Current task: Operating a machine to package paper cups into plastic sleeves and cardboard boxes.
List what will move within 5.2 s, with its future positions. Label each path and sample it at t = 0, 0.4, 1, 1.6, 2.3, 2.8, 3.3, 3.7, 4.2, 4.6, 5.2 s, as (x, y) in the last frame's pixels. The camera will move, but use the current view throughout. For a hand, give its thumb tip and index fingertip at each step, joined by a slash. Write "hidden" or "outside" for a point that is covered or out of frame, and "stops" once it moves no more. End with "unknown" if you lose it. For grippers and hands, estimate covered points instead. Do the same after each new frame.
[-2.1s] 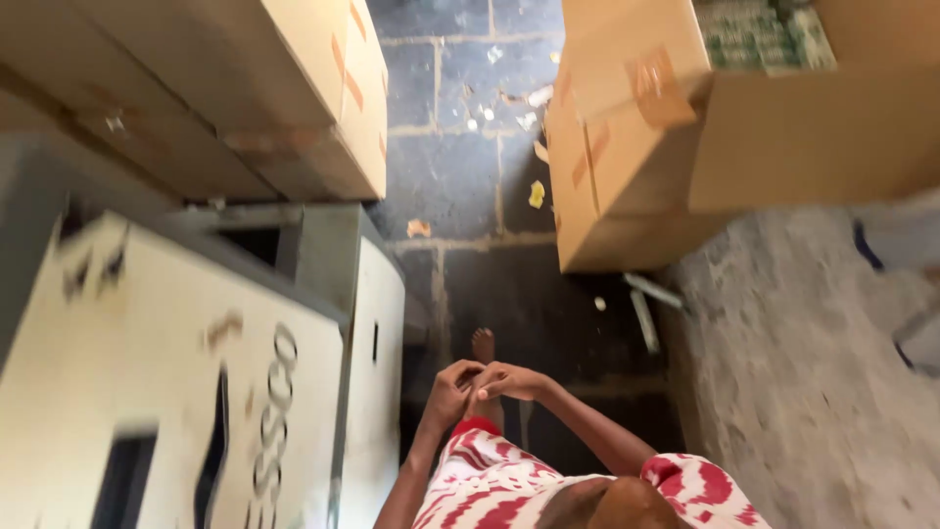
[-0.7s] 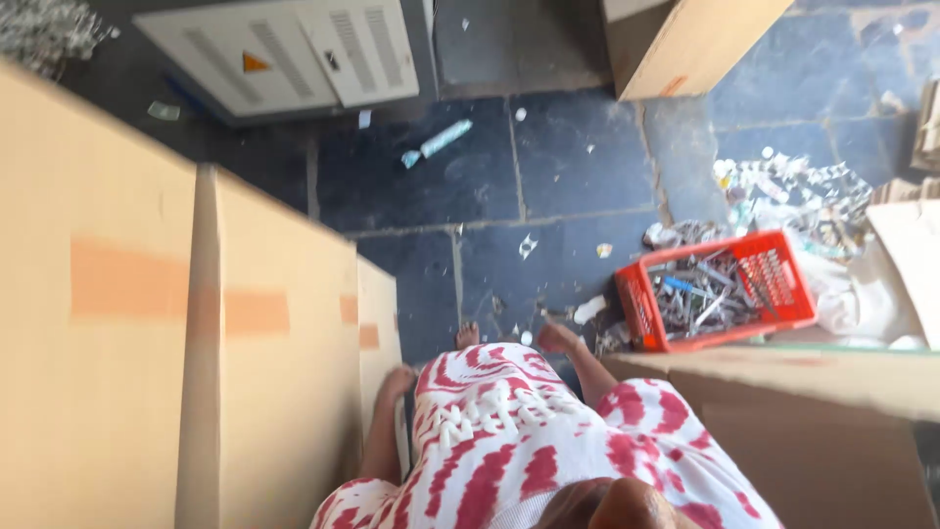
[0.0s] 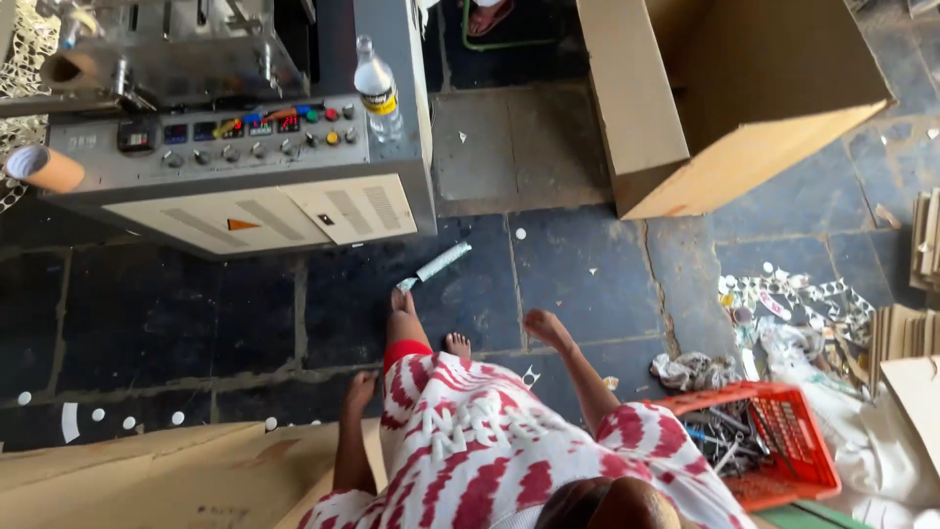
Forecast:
left hand: (385, 361)/(381, 371) (379, 337)/(368, 341) (355, 299)/(356, 307) (352, 226)/(352, 226) (450, 307)/(452, 296) (544, 444)/(539, 432) outside/(588, 515) outside outside outside outside
right hand: (522, 320)/(527, 322) (521, 332)/(521, 339) (490, 260)/(493, 263) (439, 333)/(441, 335) (439, 425)/(435, 425) outside outside outside outside outside outside

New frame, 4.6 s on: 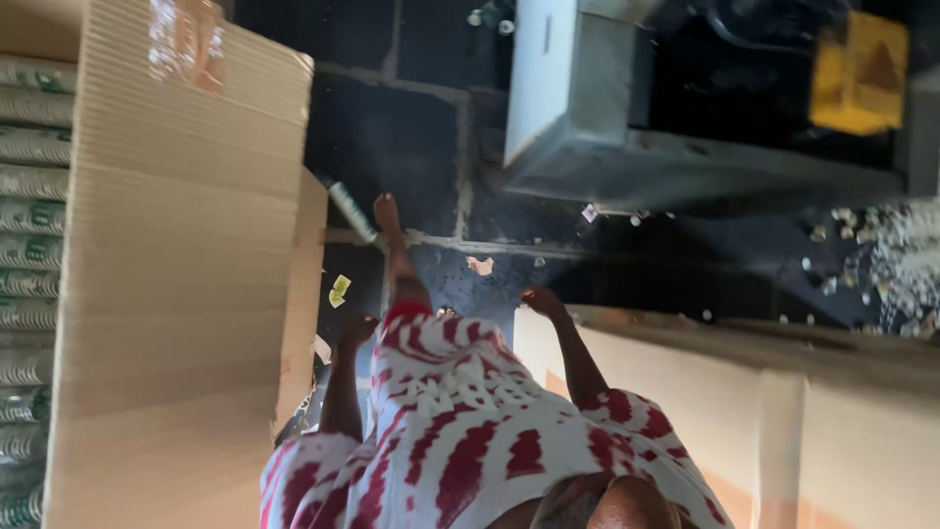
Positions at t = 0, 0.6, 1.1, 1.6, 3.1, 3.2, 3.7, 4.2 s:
left hand: (389, 311)/(382, 316) (362, 64)/(362, 71) outside/(359, 4) outside outside outside outside outside
right hand: (521, 295)/(520, 296) (460, 122)/(465, 125) outside outside outside outside outside outside

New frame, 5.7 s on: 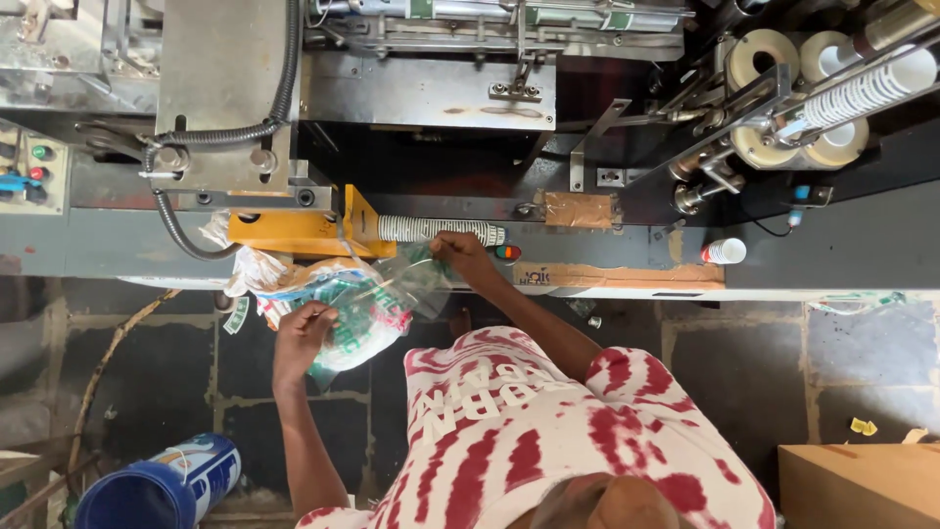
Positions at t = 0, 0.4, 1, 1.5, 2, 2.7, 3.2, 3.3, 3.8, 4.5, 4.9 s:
stack of nested paper cups: (438, 231) (438, 231) (438, 231) (438, 231) (438, 231) (438, 231) (438, 231) (438, 231) (438, 231) (444, 239) (481, 254)
clear plastic sleeve with green print: (389, 287) (414, 269) (508, 262) (538, 285) (554, 298) (548, 311) (538, 259) (525, 274) (521, 279) (467, 245) (480, 260)
left hand: (333, 316)/(337, 315) (328, 291)/(335, 290) (500, 281)/(508, 273) (532, 254)/(537, 261) (563, 264)/(565, 263) (543, 294)/(545, 290) (513, 270)/(522, 265) (505, 277)/(515, 268) (504, 263)/(509, 263) (430, 256)/(434, 250) (438, 269)/(439, 263)
right hand: (432, 246)/(429, 257) (492, 231)/(492, 232) (528, 278)/(533, 270) (547, 306)/(554, 302) (561, 299)/(551, 286) (570, 296)/(560, 286) (534, 282)/(538, 277) (529, 273)/(534, 254) (519, 240)/(513, 233) (423, 237)/(419, 228) (438, 264)/(418, 234)

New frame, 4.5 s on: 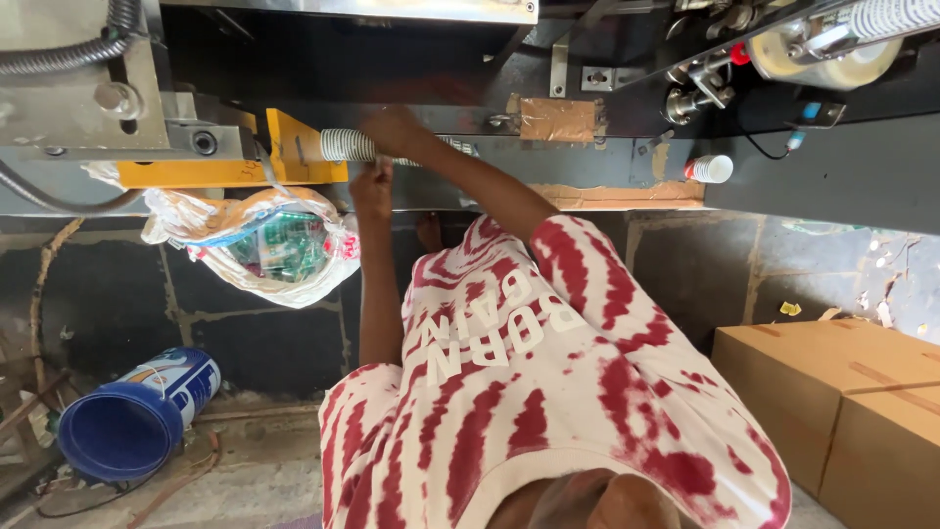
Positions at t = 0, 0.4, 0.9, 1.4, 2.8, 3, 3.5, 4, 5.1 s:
stack of nested paper cups: (397, 148) (441, 173) (482, 222) (586, 207) (506, 237) (489, 244) (500, 225) (487, 217) (512, 219)
clear plastic sleeve with green print: (426, 151) (441, 175) (458, 216) (538, 186) (477, 219) (461, 226) (483, 202) (475, 198) (499, 203)
left hand: (383, 165)/(387, 158) (393, 184)/(394, 175) (507, 204)/(527, 177) (585, 242)/(581, 212) (557, 244)/(565, 206) (561, 255)/(568, 217) (551, 231)/(557, 213) (539, 212)/(551, 197) (532, 219)/(525, 206)
right hand: (372, 143)/(366, 131) (391, 181)/(363, 146) (506, 219)/(505, 204) (594, 148)/(602, 166) (551, 250)/(564, 220) (579, 241)/(575, 229) (547, 218)/(551, 210) (547, 194)/(539, 193) (546, 218)/(568, 218)

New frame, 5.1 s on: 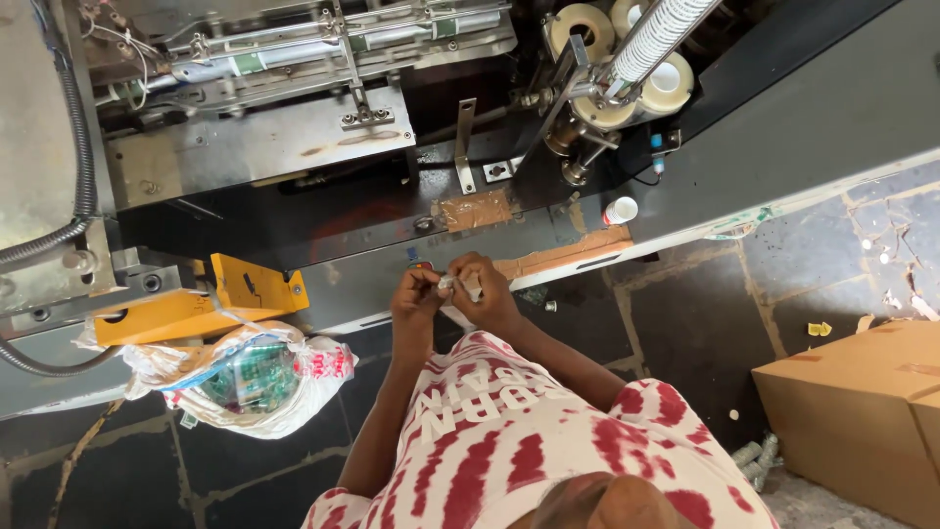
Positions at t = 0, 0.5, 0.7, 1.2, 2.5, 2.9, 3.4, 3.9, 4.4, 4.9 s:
stack of nested paper cups: (454, 301) (457, 288) (456, 287) (478, 296) (716, 423) stops
clear plastic sleeve with green print: (454, 295) (457, 283) (456, 281) (478, 296) (716, 423) stops
left hand: (446, 289)/(436, 280) (453, 281)/(453, 275) (448, 277)/(453, 276) (481, 284)/(485, 276) (396, 349)/(384, 331) (261, 376)/(239, 371) (276, 388)/(277, 387) (368, 352)/(371, 324) (402, 340)/(406, 308) (430, 295)/(428, 266)
right hand: (453, 283)/(465, 277) (463, 277)/(472, 275) (462, 279)/(467, 269) (487, 271)/(498, 275) (576, 235)/(574, 255) (558, 235)/(548, 240) (485, 237)/(469, 242) (389, 386)/(377, 392) (434, 372)/(394, 365) (445, 308)/(429, 289)

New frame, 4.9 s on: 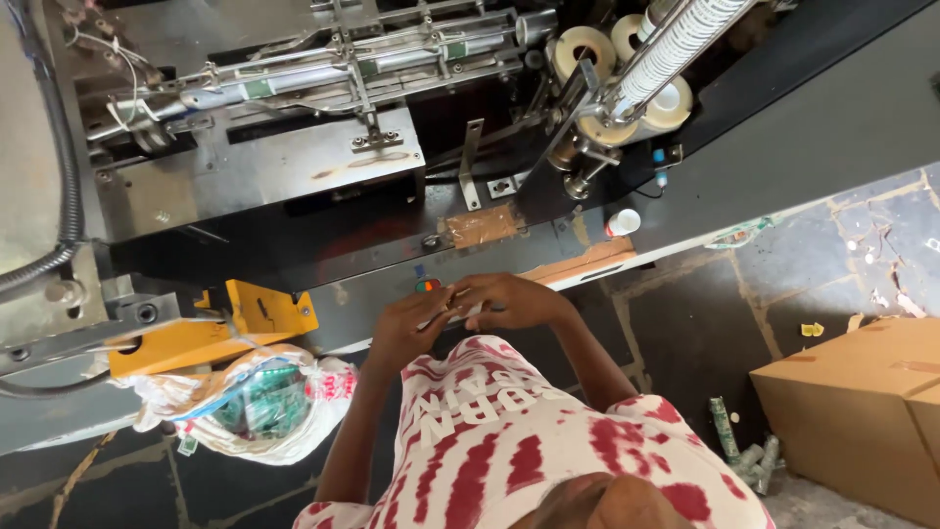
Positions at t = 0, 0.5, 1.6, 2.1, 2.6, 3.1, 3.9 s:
clear plastic sleeve with green print: hidden hidden hidden (272, 392) (187, 442) (322, 363) (463, 279)
left hand: (451, 315)/(449, 286) (515, 313)/(518, 283) (261, 407)/(259, 396) (265, 387)/(263, 380) (130, 474)/(136, 467) (315, 370)/(314, 373) (338, 317)/(336, 317)
right hand: (468, 327)/(450, 309) (503, 340)/(484, 321) (611, 96)/(643, 69) (334, 372)/(319, 347) (281, 402)/(265, 395) (326, 368)/(314, 341) (584, 226)/(582, 233)

